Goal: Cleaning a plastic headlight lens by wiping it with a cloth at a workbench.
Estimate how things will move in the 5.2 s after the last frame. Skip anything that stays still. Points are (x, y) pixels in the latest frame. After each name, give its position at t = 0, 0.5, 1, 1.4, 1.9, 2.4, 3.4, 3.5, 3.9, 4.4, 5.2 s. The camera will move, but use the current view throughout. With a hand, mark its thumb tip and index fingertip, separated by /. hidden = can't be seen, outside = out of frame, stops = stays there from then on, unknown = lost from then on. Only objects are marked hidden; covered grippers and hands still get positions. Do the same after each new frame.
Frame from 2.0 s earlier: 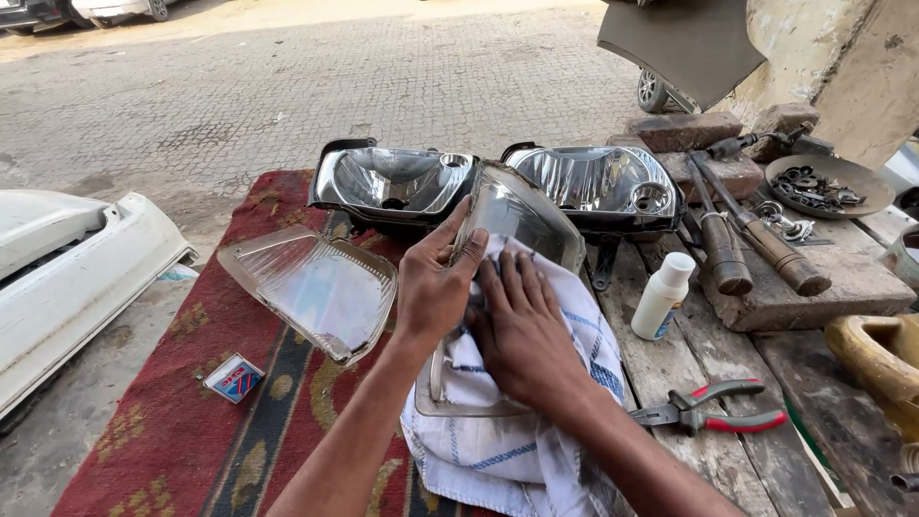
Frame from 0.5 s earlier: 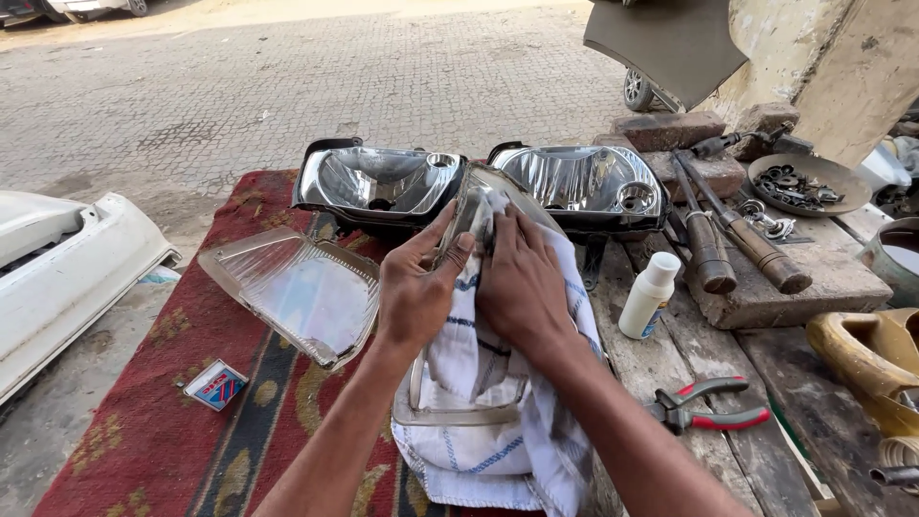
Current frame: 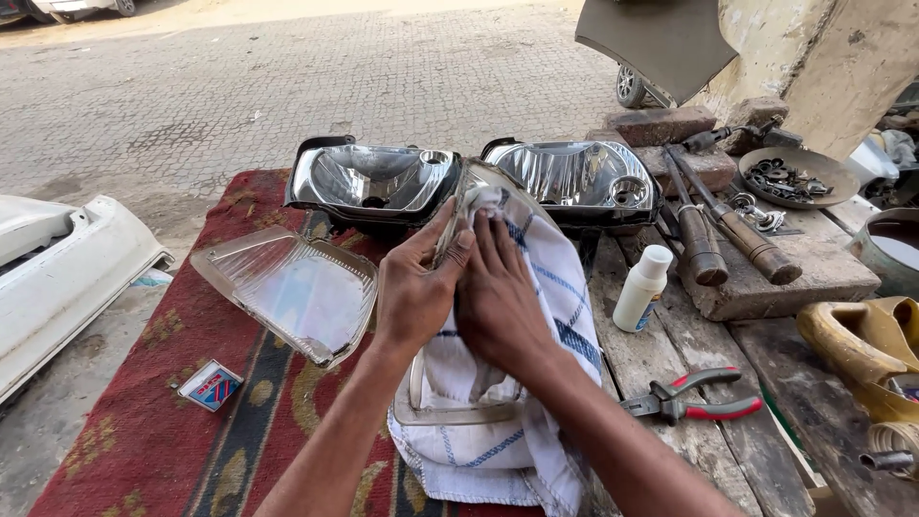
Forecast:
clear plastic headlight lens: (482, 292) (470, 281) (484, 276) (475, 268) (484, 274) (488, 275) (474, 281) (475, 283) (489, 278) (453, 257) (427, 225)
white cloth with blue stripes: (505, 359) (499, 369) (509, 369) (496, 375) (501, 374) (504, 370) (497, 343) (498, 343) (500, 393) (526, 384) (539, 417)
left hand: (471, 234)/(454, 196) (459, 229)/(438, 190) (468, 228)/(448, 186) (451, 208)/(436, 171) (464, 220)/(454, 181) (462, 228)/(453, 190) (462, 231)/(446, 194) (466, 231)/(448, 193) (464, 234)/(446, 194) (411, 208)/(388, 180) (349, 199)/(359, 184)
right hand: (462, 279)/(461, 224) (469, 285)/(497, 227) (484, 290)/(517, 235) (472, 304)/(466, 227) (453, 318)/(464, 241) (458, 320)/(461, 240) (477, 263)/(477, 181) (468, 242)/(484, 169) (493, 329)/(520, 262) (562, 313)/(525, 270) (571, 346)/(527, 321)

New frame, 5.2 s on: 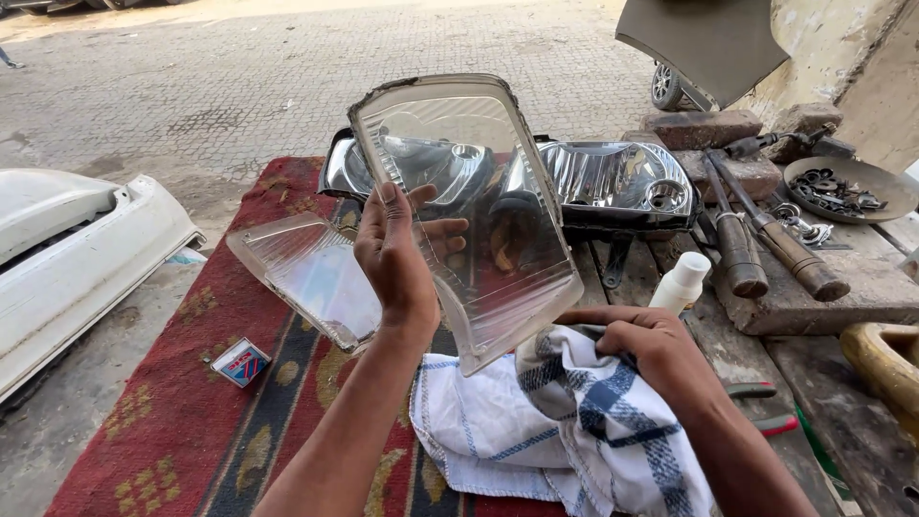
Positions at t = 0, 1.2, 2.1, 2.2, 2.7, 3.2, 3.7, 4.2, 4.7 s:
clear plastic headlight lens: (467, 218) (510, 364) (510, 312) (510, 315) (523, 324) (527, 323) (523, 331) (527, 325) (533, 337)
white cloth with blue stripes: (567, 419) (616, 403) (572, 379) (572, 377) (564, 379) (561, 372) (550, 364) (560, 374) (570, 395)
left hand: (392, 189)/(401, 174) (506, 278)/(549, 260) (503, 230)/(512, 232) (509, 226)/(514, 234) (525, 218)/(525, 216) (555, 224)/(540, 215) (541, 229)/(525, 191) (509, 257)/(504, 202) (517, 266)/(520, 209)
right hand: (605, 351)/(560, 322) (611, 267)/(601, 287) (484, 330)/(484, 287) (486, 335)/(482, 281) (521, 319)/(537, 273) (499, 291)/(512, 229) (484, 302)/(505, 235) (507, 296)/(563, 218) (531, 291)/(559, 272)

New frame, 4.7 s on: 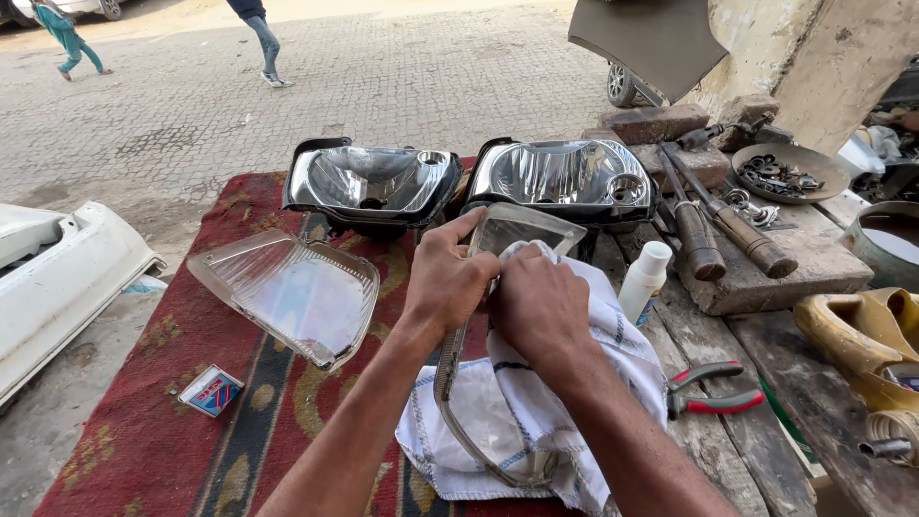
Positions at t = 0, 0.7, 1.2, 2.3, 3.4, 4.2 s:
clear plastic headlight lens: (507, 337) (462, 314) (468, 320) (482, 317) (506, 328) (501, 330)
white cloth with blue stripes: (549, 391) (608, 390) (596, 407) (526, 389) (533, 378) (525, 375)
left hand: (486, 269)/(485, 213) (428, 252)/(436, 204) (439, 257)/(450, 216) (464, 249)/(477, 227) (517, 231)/(490, 218) (483, 269)/(479, 224)
right hand: (502, 292)/(528, 271) (689, 321)/(676, 222) (603, 325)/(676, 298) (477, 340)/(480, 324) (473, 297)/(464, 262) (477, 297)/(478, 269)

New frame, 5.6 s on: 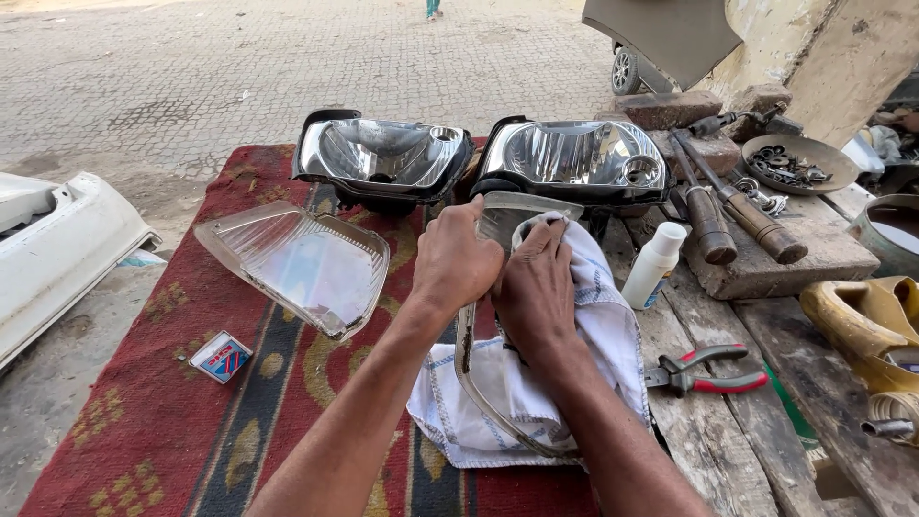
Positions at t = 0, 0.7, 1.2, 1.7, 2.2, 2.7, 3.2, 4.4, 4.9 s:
clear plastic headlight lens: (520, 319) (521, 316) (515, 305) (518, 304) (515, 303) (515, 300) (515, 300) (509, 296) (510, 286)
white cloth with blue stripes: (543, 359) (553, 374) (553, 363) (544, 347) (540, 343) (542, 344) (537, 341) (545, 350) (542, 354)
left hand: (480, 248)/(481, 198) (494, 249)/(508, 189) (492, 231)/(498, 187) (502, 231)/(500, 178) (516, 210)/(497, 183) (508, 203)/(493, 181) (508, 204)/(495, 182) (505, 206)/(484, 182) (508, 212)/(479, 175)
right hand: (505, 274)/(547, 224) (525, 308)/(541, 281) (534, 279)/(534, 266) (505, 265)/(509, 230) (489, 280)/(490, 233) (507, 275)/(505, 234) (502, 263)/(488, 223) (479, 318)/(477, 261) (479, 355)/(467, 291)

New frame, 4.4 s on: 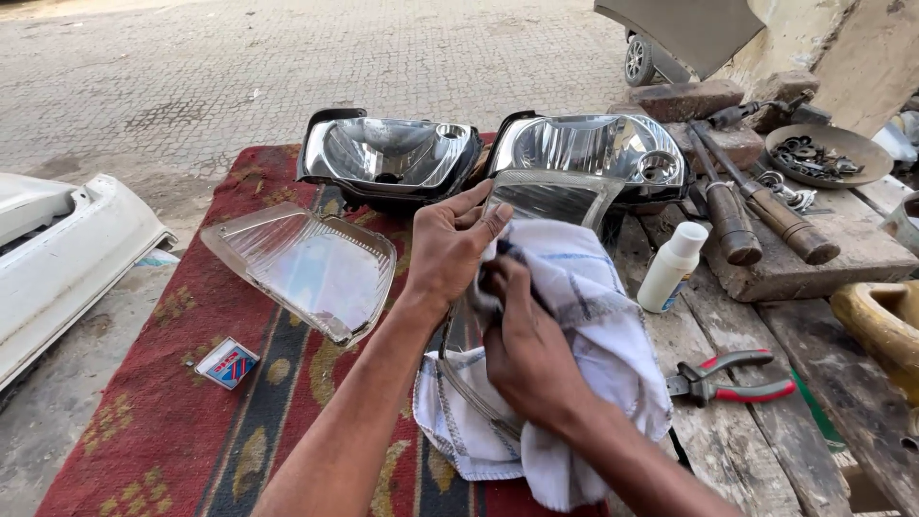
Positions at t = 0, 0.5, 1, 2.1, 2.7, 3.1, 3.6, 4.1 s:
white cloth with blue stripes: (557, 359) (554, 363) (563, 360) (554, 346) (555, 349) (557, 354) (563, 385) (565, 391)
left hand: (515, 208)/(493, 182) (518, 213)/(487, 175) (491, 231)/(493, 174) (524, 202)/(498, 167) (536, 215)/(511, 181) (521, 214)/(502, 177) (501, 215)/(497, 173) (498, 220)/(498, 178)
right hand: (488, 325)/(485, 266) (488, 364)/(475, 297) (529, 315)/(542, 247) (533, 282)/(556, 215) (510, 260)/(525, 190) (518, 244)/(566, 200) (537, 319)/(536, 267) (530, 363)/(527, 298)

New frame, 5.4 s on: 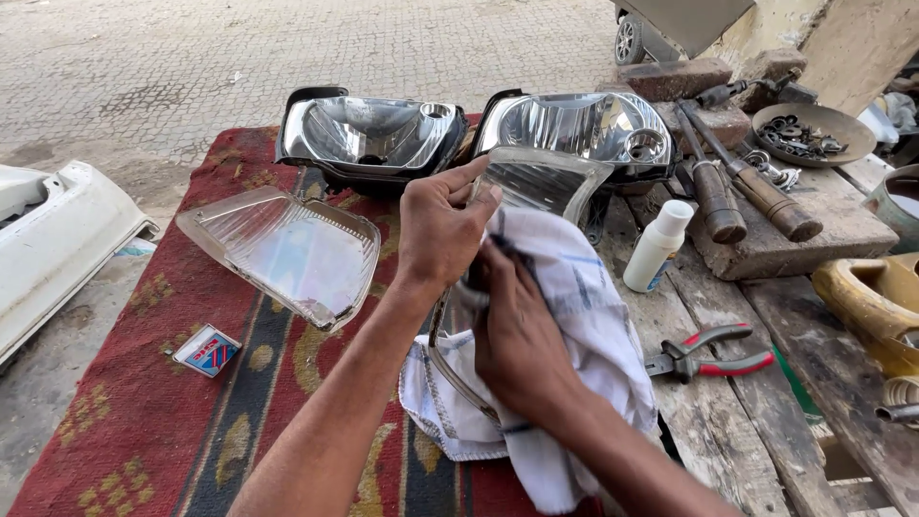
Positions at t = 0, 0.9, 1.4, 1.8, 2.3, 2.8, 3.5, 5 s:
clear plastic headlight lens: (510, 281) (512, 292) (517, 288) (516, 285) (518, 285) (506, 277) (501, 236) (526, 181)
white cloth with blue stripes: (549, 356) (545, 341) (537, 326) (545, 334) (541, 336) (544, 357) (525, 384) (565, 382)
left hand: (494, 194)/(491, 159) (510, 180)/(502, 170) (512, 166)/(503, 158) (527, 179)/(496, 166) (498, 219)/(499, 159) (477, 205)/(488, 142) (449, 178)/(446, 117) (452, 146)/(436, 111)
right hand: (482, 311)/(478, 252) (483, 292)/(501, 211) (497, 250)/(530, 171) (485, 282)/(498, 191) (539, 241)/(556, 176) (534, 296)/(522, 239) (543, 328)/(529, 301) (623, 193)/(566, 186)

